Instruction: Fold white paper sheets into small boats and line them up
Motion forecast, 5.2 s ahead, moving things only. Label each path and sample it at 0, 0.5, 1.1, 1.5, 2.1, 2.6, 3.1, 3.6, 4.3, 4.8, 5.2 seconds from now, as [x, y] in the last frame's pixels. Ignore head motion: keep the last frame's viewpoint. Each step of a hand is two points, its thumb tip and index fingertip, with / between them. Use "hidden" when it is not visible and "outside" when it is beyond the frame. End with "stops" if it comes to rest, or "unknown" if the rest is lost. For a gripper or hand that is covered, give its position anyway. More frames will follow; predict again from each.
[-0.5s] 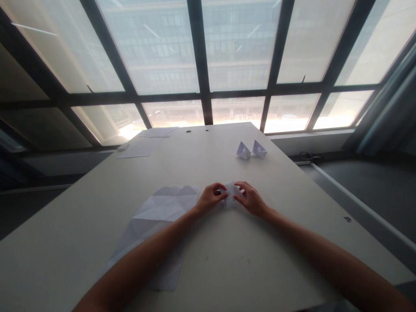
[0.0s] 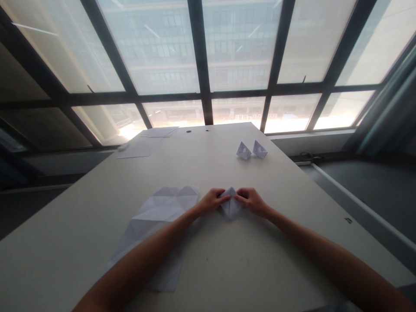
white paper boat: [231, 202] [231, 211] [231, 201] [231, 186] [224, 188] [226, 198] [232, 195] [234, 196] [231, 196] stops
left hand: [232, 198]/[227, 203] [233, 199]/[223, 207] [229, 190]/[227, 201] [214, 179]/[216, 182] [221, 185]/[219, 180] [226, 190]/[226, 194] [216, 179]/[218, 176] [233, 197]/[233, 191] [231, 196]/[234, 192] [228, 195]/[226, 200] [225, 197]/[224, 195]
right hand: [234, 197]/[237, 202] [232, 199]/[242, 205] [236, 192]/[242, 202] [248, 180]/[248, 187] [236, 194]/[238, 195] [233, 204]/[241, 209] [236, 201]/[242, 206] [233, 198]/[237, 204] [239, 196]/[241, 203] stops

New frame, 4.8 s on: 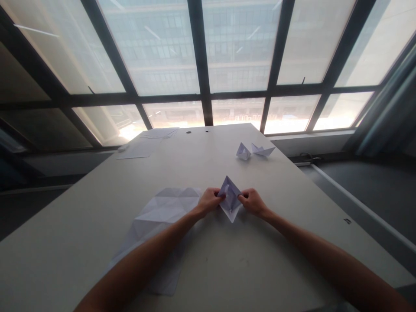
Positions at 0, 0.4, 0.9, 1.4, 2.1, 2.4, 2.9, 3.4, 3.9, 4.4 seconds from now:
white paper boat: [230, 198] [230, 196] [221, 173] [224, 156] [225, 154] stops
creased white paper sheet: [157, 228] [157, 228] [157, 228] [157, 228] [157, 228] [157, 228] [231, 194] [231, 200] [231, 204] [230, 197]
left hand: [229, 196]/[226, 200] [225, 198]/[224, 196] [218, 178]/[215, 176] [223, 157]/[219, 156] [222, 149]/[220, 155] [218, 158]/[218, 157] [222, 208]/[221, 187] [221, 201]/[220, 188] [223, 208]/[222, 188] [217, 192]/[217, 196]
right hand: [239, 196]/[245, 202] [239, 196]/[244, 203] [246, 183]/[248, 196] [271, 167]/[271, 174] [269, 161]/[268, 154] [271, 164]/[271, 157] [242, 195]/[238, 183] [239, 199]/[235, 191] [236, 203]/[234, 185] [243, 190]/[243, 193]

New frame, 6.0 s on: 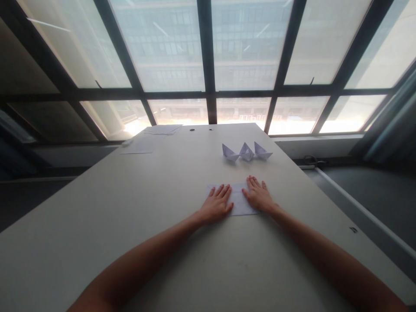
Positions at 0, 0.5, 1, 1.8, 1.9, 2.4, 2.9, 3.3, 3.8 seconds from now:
creased white paper sheet: [237, 199] [237, 199] [237, 199] [229, 200] [228, 199] [234, 199] stops
left hand: [233, 204]/[231, 189] [232, 203]/[232, 188] [232, 203]/[233, 188] [227, 195]/[223, 183] [224, 192]/[217, 180] [234, 206]/[237, 189] [235, 217]/[238, 194] [234, 209]/[238, 203] [223, 198]/[233, 195]
right hand: [243, 190]/[246, 179] [245, 189]/[246, 179] [246, 187]/[245, 176] [234, 202]/[228, 190] [234, 201]/[229, 189] [235, 201]/[232, 187] [239, 197]/[234, 188] [238, 201]/[236, 200] [242, 195]/[238, 195]

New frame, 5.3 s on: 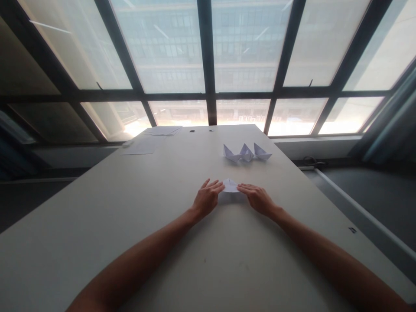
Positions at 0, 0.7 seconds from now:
left hand: [219, 193]/[228, 188] [231, 204]/[223, 188]
right hand: [249, 194]/[236, 189] [240, 197]/[243, 186]

